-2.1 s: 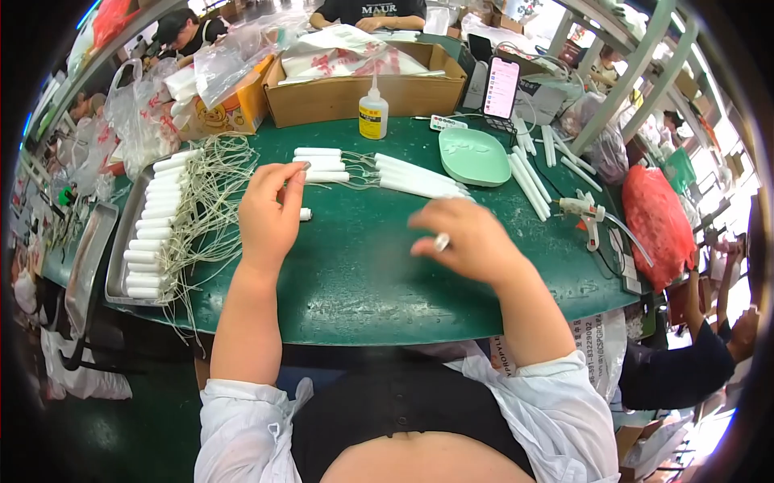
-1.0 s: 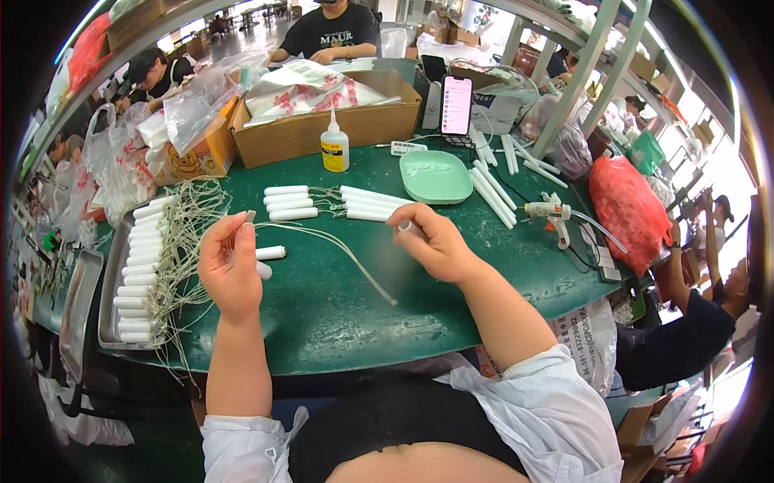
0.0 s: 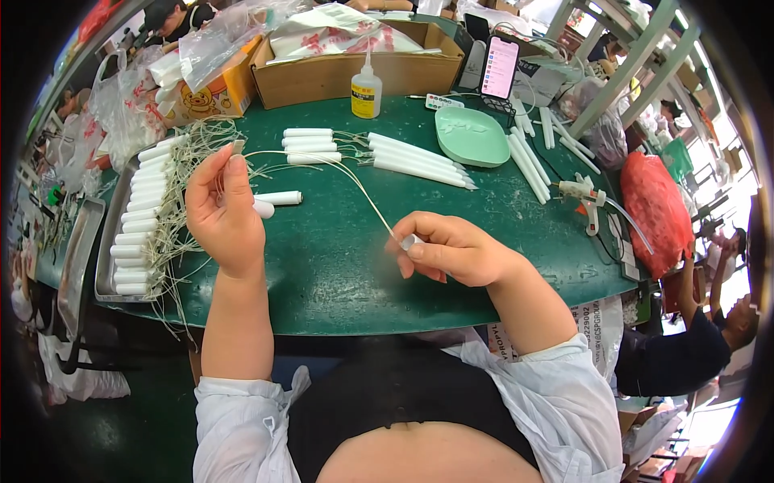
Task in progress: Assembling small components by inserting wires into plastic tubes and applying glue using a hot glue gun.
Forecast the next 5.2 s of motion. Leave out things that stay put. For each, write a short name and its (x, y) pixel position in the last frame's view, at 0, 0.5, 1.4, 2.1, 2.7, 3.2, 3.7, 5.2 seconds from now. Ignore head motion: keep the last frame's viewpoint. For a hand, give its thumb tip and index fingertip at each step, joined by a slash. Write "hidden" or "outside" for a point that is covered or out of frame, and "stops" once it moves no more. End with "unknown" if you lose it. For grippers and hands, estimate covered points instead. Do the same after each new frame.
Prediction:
long white plastic tube: (414, 246) (431, 205) (426, 214) (386, 187) stops
short white cylinder with wires: (260, 209) hidden hidden (281, 181) (310, 186) stops
short white cylinder with wires: (277, 198) (277, 198) (277, 198) (277, 198) (289, 203) (285, 202) (281, 176) hidden
long white plastic tube: hidden hidden hidden hidden (516, 151) (487, 142) (493, 166) (498, 174)
left hand: (236, 165)/(228, 150) (348, 200)/(352, 189) (375, 230)/(378, 205) (335, 191)/(338, 171) (266, 193)/(267, 172) (272, 193)/(263, 197) (285, 171)/(260, 134) (357, 198)/(363, 188)
right hand: (409, 252)/(389, 247) (413, 206)/(411, 181) (397, 220)/(396, 207) (471, 169)/(469, 159) (518, 160)/(527, 155) (486, 155)/(479, 146) (476, 175)/(473, 161) (471, 161)/(470, 166)

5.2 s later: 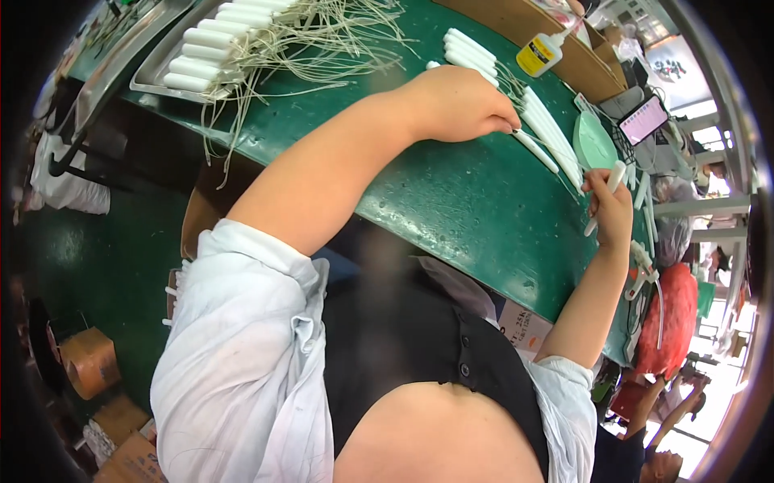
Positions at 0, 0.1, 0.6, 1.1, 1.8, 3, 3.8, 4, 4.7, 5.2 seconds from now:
long white plastic tube: (606, 197) (598, 195) (601, 174) (603, 184) (604, 175) (603, 208) (572, 192) (568, 190) (557, 192) (559, 185)
left hand: (506, 133)/(512, 127) (513, 118)/(518, 113) (485, 66)/(495, 58) (473, 61)/(485, 51) (470, 76)/(484, 68) (473, 65)/(487, 56) (502, 145)/(518, 139) (506, 146)/(520, 142) (503, 146)/(517, 144) (508, 161)/(528, 138)
right hand: (593, 171)/(588, 174) (582, 169)/(578, 172) (581, 167)/(590, 148) (581, 174)/(579, 158) (588, 163)/(584, 144) (604, 163)/(584, 145) (529, 172)/(534, 156) (527, 171)/(528, 152) (520, 172)/(528, 152) (518, 171)/(521, 155)

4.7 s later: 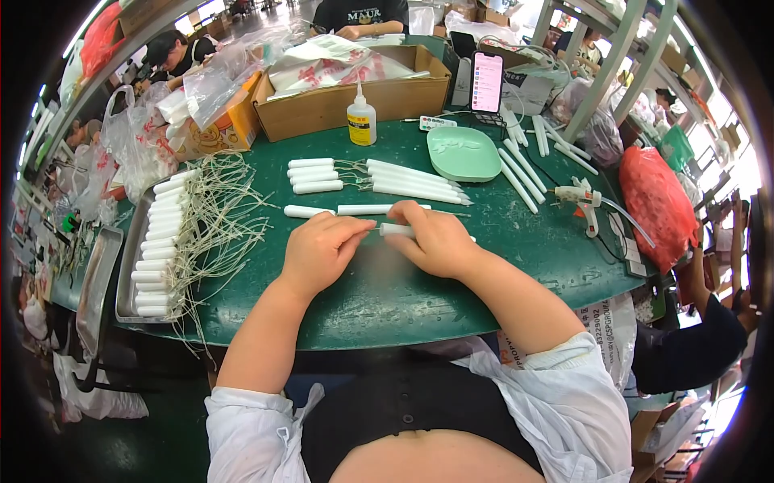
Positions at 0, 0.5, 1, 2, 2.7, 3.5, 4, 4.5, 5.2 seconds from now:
long white plastic tube: (426, 233) (420, 229) (377, 203) (379, 218) stops
long white plastic tube: hidden hidden hidden (502, 139) (458, 215) (446, 220) (460, 182) (455, 183) (446, 189)
left hand: (361, 234)/(370, 224) (372, 242)/(373, 214) (331, 210)/(333, 199) (165, 193)/(169, 185) (314, 168)/(324, 147) (374, 217)/(382, 198) (332, 197)/(335, 192) (312, 185)/(315, 178) (318, 192)/(321, 185)
right hand: (395, 237)/(394, 216) (391, 240)/(385, 225) (440, 200)/(432, 189) (503, 148)/(512, 136) (432, 215)/(434, 168) (423, 230)/(425, 231) (442, 184)/(443, 176) (441, 184)/(441, 167) (433, 189)/(435, 174)

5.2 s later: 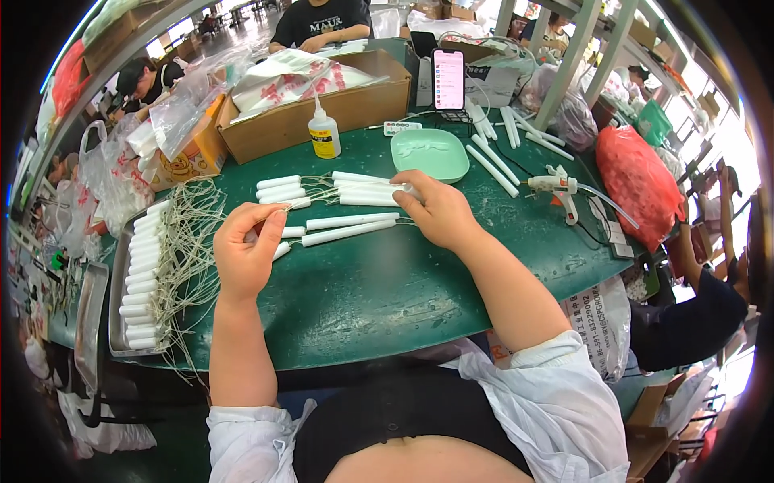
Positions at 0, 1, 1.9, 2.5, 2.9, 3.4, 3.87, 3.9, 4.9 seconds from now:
long white plastic tube: (412, 194) (388, 224) (403, 228) (344, 230) (363, 250) stops
short white cylinder with wires: (252, 235) hidden hidden hidden hidden (263, 280) stops
long white plastic tube: hidden hidden (486, 169) (486, 169) (486, 169) (475, 150) (450, 139) (450, 140) (424, 187)
left hand: (281, 214)/(283, 207) (340, 232)/(342, 222) (350, 253)/(357, 222) (300, 244)/(299, 228) (314, 261)/(308, 242) (154, 236)/(156, 233) (149, 198)/(146, 187) (150, 191)/(148, 179) (339, 225)/(319, 204)
right hand: (398, 197)/(399, 180) (372, 235)/(370, 215) (370, 239)/(371, 223) (434, 215)/(418, 196) (500, 167)/(503, 156) (495, 155)/(491, 148) (463, 143)/(458, 118) (462, 145)/(457, 119) (425, 187)/(414, 171)

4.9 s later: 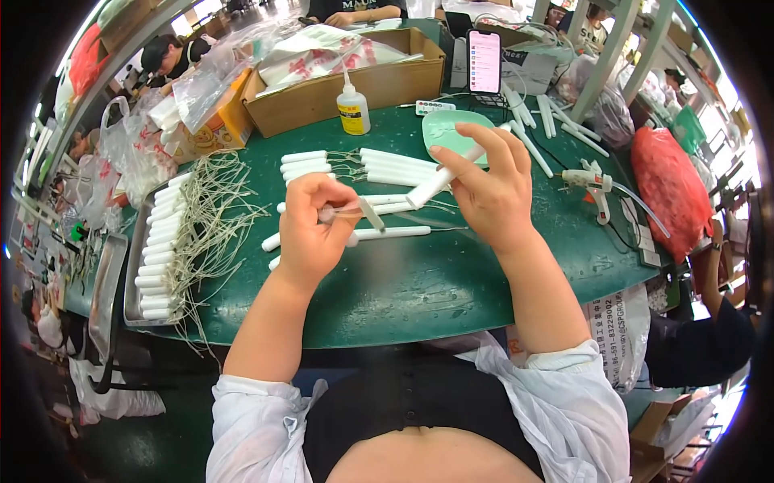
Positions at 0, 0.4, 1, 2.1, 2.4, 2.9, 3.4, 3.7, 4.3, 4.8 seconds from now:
long white plastic tube: (455, 169) (466, 146) (441, 169) (457, 190) (476, 169) (425, 190) (427, 192) (426, 193) (399, 200) (418, 212)
short white cylinder with wires: (328, 215) (322, 233) (314, 259) (311, 243) (310, 239) (280, 235) (282, 232) (281, 233) hidden hidden
short white cylinder with wires: (351, 239) hidden hidden hidden (451, 185) (482, 179) stops
left hand: (363, 204)/(344, 181) (330, 201)/(359, 166) (336, 219)/(360, 180) (359, 213)/(370, 186) (328, 190)/(332, 170) (275, 173)/(276, 159) (276, 173)/(276, 157) (276, 174)/(276, 159) (344, 197)/(346, 184) (371, 218)/(373, 192)
right hand: (456, 170)/(445, 152) (468, 161)/(459, 129) (447, 184)/(453, 145) (439, 192)/(444, 203) (456, 156)/(458, 152) (423, 195)/(418, 173) (422, 194)/(422, 181) (420, 196)/(419, 176) (410, 205)/(406, 183) (402, 217)/(400, 200)

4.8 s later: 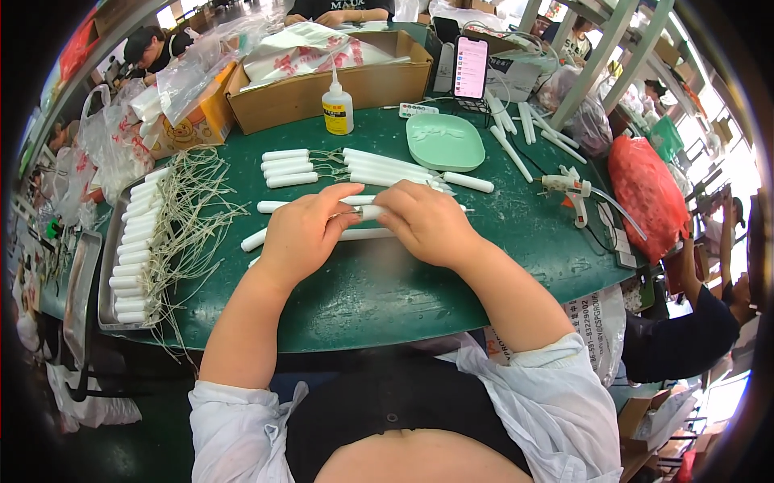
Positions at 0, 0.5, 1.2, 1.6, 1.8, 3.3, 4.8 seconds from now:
long white plastic tube: (409, 211) (364, 171) (368, 241) (386, 248) stops
short white cylinder with wires: (468, 182) (467, 181) (466, 180) (451, 151) (413, 188) (327, 213) hidden
long white plastic tube: (512, 153) (512, 153) (512, 153) (512, 153) (512, 153) (504, 141) (461, 217)
left hand: (355, 218)/(358, 191) (308, 191)/(308, 174) (319, 255)/(322, 237) (391, 200)/(403, 187) (359, 167)/(377, 151) (360, 197)/(361, 184) (363, 206)/(376, 188)
right hand: (386, 218)/(384, 200) (431, 175)/(422, 160) (478, 186)/(485, 177) (457, 179)/(465, 163) (424, 213)/(429, 191) (502, 156)/(505, 145) (434, 165)/(421, 168)

